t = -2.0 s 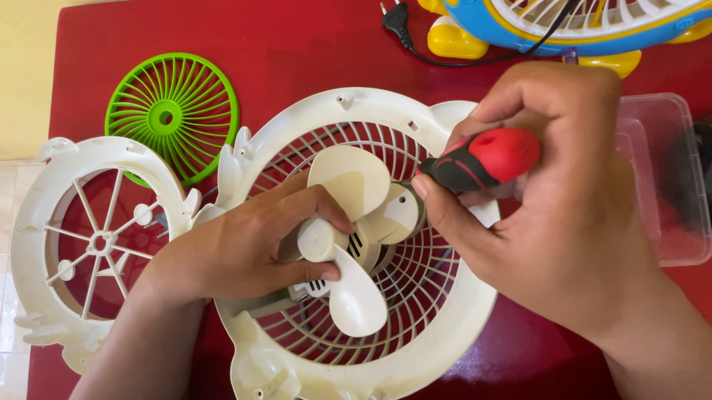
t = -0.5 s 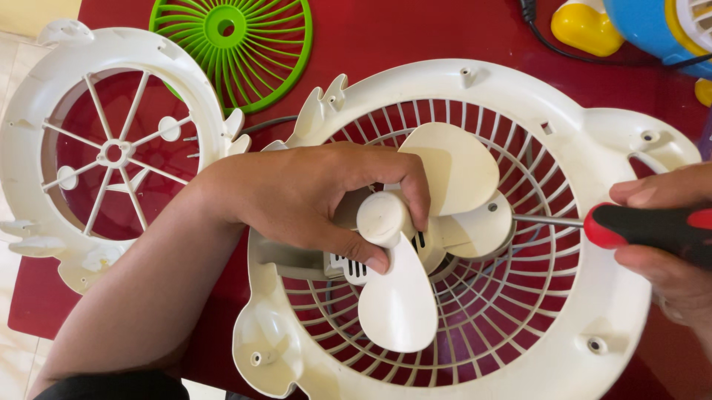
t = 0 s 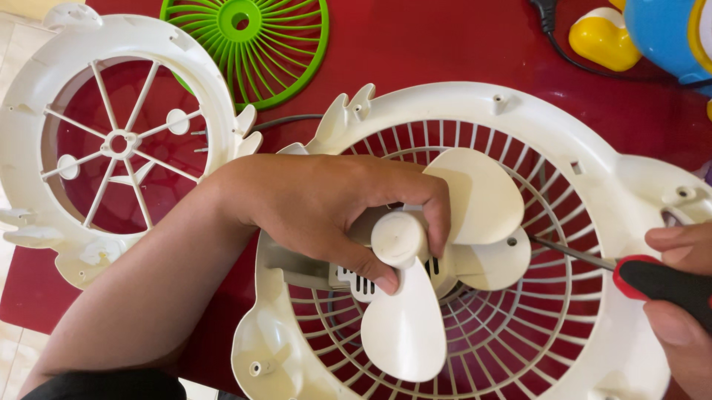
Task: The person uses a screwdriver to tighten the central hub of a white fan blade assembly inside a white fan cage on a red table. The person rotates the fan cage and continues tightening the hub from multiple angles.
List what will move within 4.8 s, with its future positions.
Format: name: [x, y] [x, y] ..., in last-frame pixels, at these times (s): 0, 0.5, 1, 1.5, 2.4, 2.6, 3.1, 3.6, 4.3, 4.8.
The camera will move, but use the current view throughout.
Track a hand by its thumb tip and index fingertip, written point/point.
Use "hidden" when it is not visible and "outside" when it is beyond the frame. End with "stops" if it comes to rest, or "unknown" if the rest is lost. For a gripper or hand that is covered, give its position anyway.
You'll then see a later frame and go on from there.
red and black screwdriver: [645, 278] [637, 281] [590, 233] [600, 218] [593, 200] [581, 209] [602, 216] [595, 214] [590, 197] [585, 186]
white fan cage with motor and blades: [447, 261] [443, 260] [442, 255] [448, 258] [442, 250] stops
left hand: [388, 293]/[432, 251] [386, 296]/[430, 259] [397, 291]/[443, 261] [407, 289]/[444, 257] [401, 282]/[439, 249] [401, 280]/[436, 246] [403, 277]/[437, 245] [402, 276]/[438, 242] [398, 269]/[431, 235] [402, 276]/[435, 241]
right hand: [646, 300]/[671, 272] [623, 294]/[648, 265] [565, 251]/[614, 191] [590, 237]/[581, 177] [584, 237]/[558, 157] [552, 241]/[543, 176] [580, 252]/[546, 200] [622, 230]/[560, 202] [558, 228]/[572, 169] [564, 225]/[598, 184]

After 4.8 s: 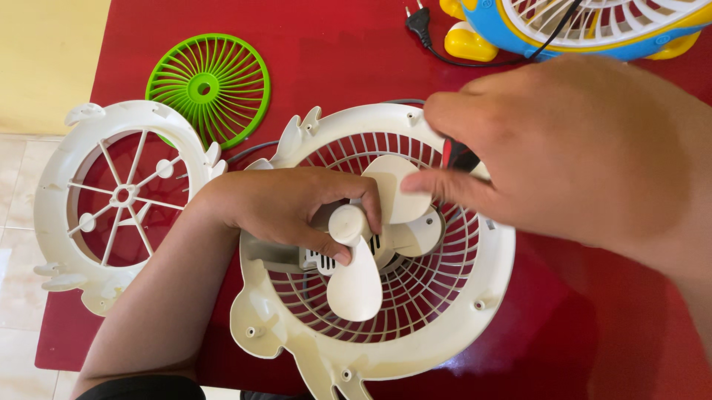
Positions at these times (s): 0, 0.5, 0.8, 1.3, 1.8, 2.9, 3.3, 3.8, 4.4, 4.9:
red and black screwdriver: [457, 157] [450, 170] [453, 175] [455, 172] [458, 168] [457, 168] [470, 159] [639, 91] outside outside
right hand: [449, 189]/[470, 153] [470, 196]/[432, 177] [449, 203]/[416, 177] [449, 169]/[462, 133] [448, 194]/[405, 158] [458, 186]/[436, 162] [478, 178]/[460, 144] [648, 109]/[663, 65] outside outside

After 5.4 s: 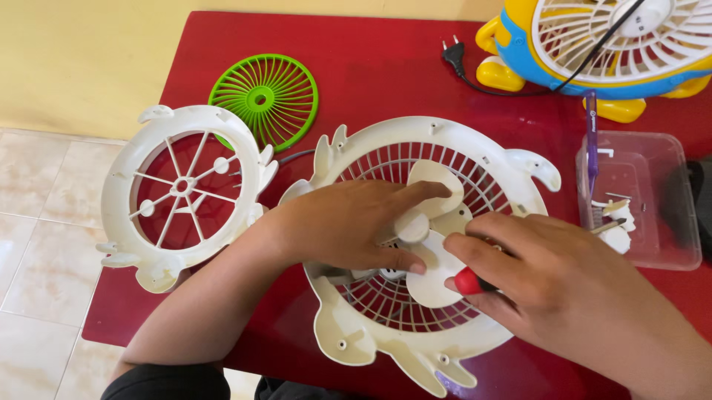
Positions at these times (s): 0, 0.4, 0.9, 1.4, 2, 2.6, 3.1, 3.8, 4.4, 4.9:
red and black screwdriver: [481, 280] [505, 268] [519, 267] [503, 266] [499, 262] [510, 226] [562, 198] [566, 180] [555, 346] [550, 324]
white fan cage with motor and blades: [423, 239] [441, 248] [444, 252] [439, 248] [435, 247] [433, 247] [439, 253] [450, 260] [475, 270] [475, 282]
left hand: [419, 265]/[437, 195] [370, 235]/[411, 176] [367, 275]/[418, 175] [380, 245]/[413, 172] [401, 232]/[404, 172] [398, 244]/[410, 158] [371, 232]/[390, 179] [386, 310]/[389, 270] [440, 355]/[419, 337] [395, 337]/[398, 316]
right hand: [481, 301]/[464, 249] [505, 293]/[479, 249] [521, 285]/[493, 244] [500, 288]/[483, 246] [498, 284]/[483, 240] [499, 246]/[494, 209] [521, 210]/[544, 181] [507, 185]/[539, 159] [492, 346]/[518, 263] [503, 321]/[520, 268]

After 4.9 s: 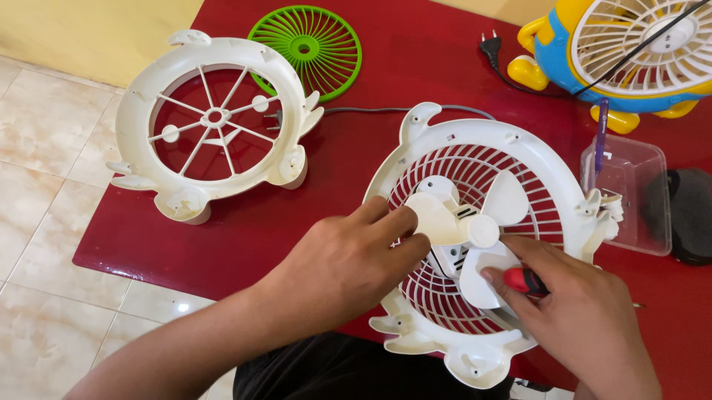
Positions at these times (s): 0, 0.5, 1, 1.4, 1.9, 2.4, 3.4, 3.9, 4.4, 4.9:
red and black screwdriver: [527, 281] [522, 280] [527, 278] [523, 279] [517, 264] [491, 261] [502, 248] [509, 249] [552, 249] [526, 268]
white fan cage with motor and blades: [476, 238] [474, 237] [473, 243] [466, 243] [454, 242] [457, 238] [467, 232] [470, 238] stops
left hand: [405, 276]/[410, 257] [418, 269]/[416, 258] [405, 241]/[446, 195] [412, 203]/[407, 206] [412, 203]/[424, 204] [400, 204]/[420, 204] [403, 218]/[421, 211] [451, 263]/[494, 245] [456, 285]/[485, 233] [479, 270]/[492, 230]
right hand: [487, 277]/[507, 234] [495, 286]/[500, 234] [507, 281]/[508, 227] [514, 292]/[504, 235] [498, 277]/[484, 216] [464, 285]/[477, 214] [472, 274]/[482, 208] [478, 278]/[493, 225] [523, 263]/[516, 217] [490, 279]/[529, 235]

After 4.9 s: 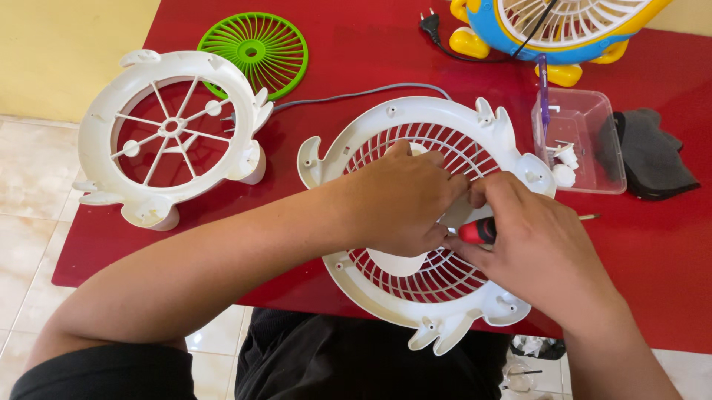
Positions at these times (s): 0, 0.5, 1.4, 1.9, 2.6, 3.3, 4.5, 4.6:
red and black screwdriver: [484, 231] [469, 224] [472, 236] [489, 251] [488, 267] [476, 250] hidden hidden
white fan cage with motor and blades: [426, 213] [426, 219] [428, 226] [427, 218] [418, 223] [413, 212] [399, 195] [402, 196]
left hand: [438, 240]/[448, 199] [372, 222]/[457, 195] [340, 145]/[340, 80] [329, 220]/[321, 206] [318, 212]/[319, 205] [315, 214]/[306, 219] [314, 222]/[316, 211] [317, 222]/[317, 211]
right hand: [452, 247]/[483, 199] [442, 246]/[467, 187] [459, 252]/[467, 197] [456, 266]/[458, 219] [469, 282]/[465, 233] [465, 270]/[450, 207] [462, 244]/[476, 198] [465, 239]/[480, 193]

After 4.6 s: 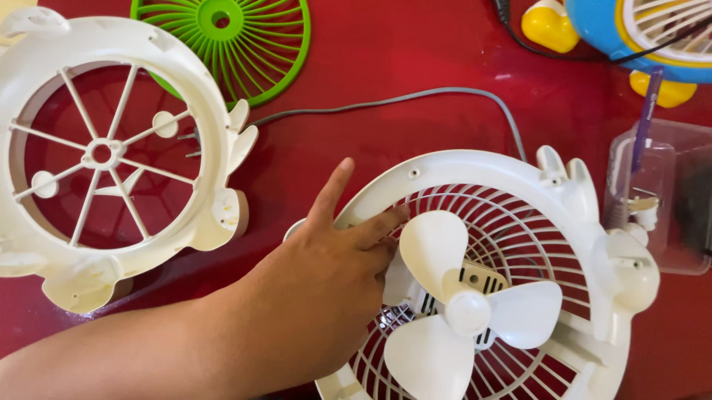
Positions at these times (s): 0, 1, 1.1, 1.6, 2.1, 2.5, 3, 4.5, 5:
red and black screwdriver: hidden [616, 243] [591, 235] [648, 178] [709, 188] [708, 190] outside hidden outside
white fan cage with motor and blades: [469, 300] [477, 304] [478, 309] [503, 255] [514, 258] [505, 247] [486, 236] [489, 231] [498, 234]
left hand: [354, 317]/[353, 291] [360, 304]/[345, 300] [361, 303]/[348, 302] [390, 250]/[378, 250] [397, 247]/[384, 250] [389, 251]/[377, 256] [370, 241]/[362, 239] [374, 235]/[366, 235] [383, 239]/[374, 241]
right hand: [533, 348]/[565, 292] [685, 273]/[642, 218] [650, 241]/[614, 213] outside/[683, 174] outside outside outside unknown

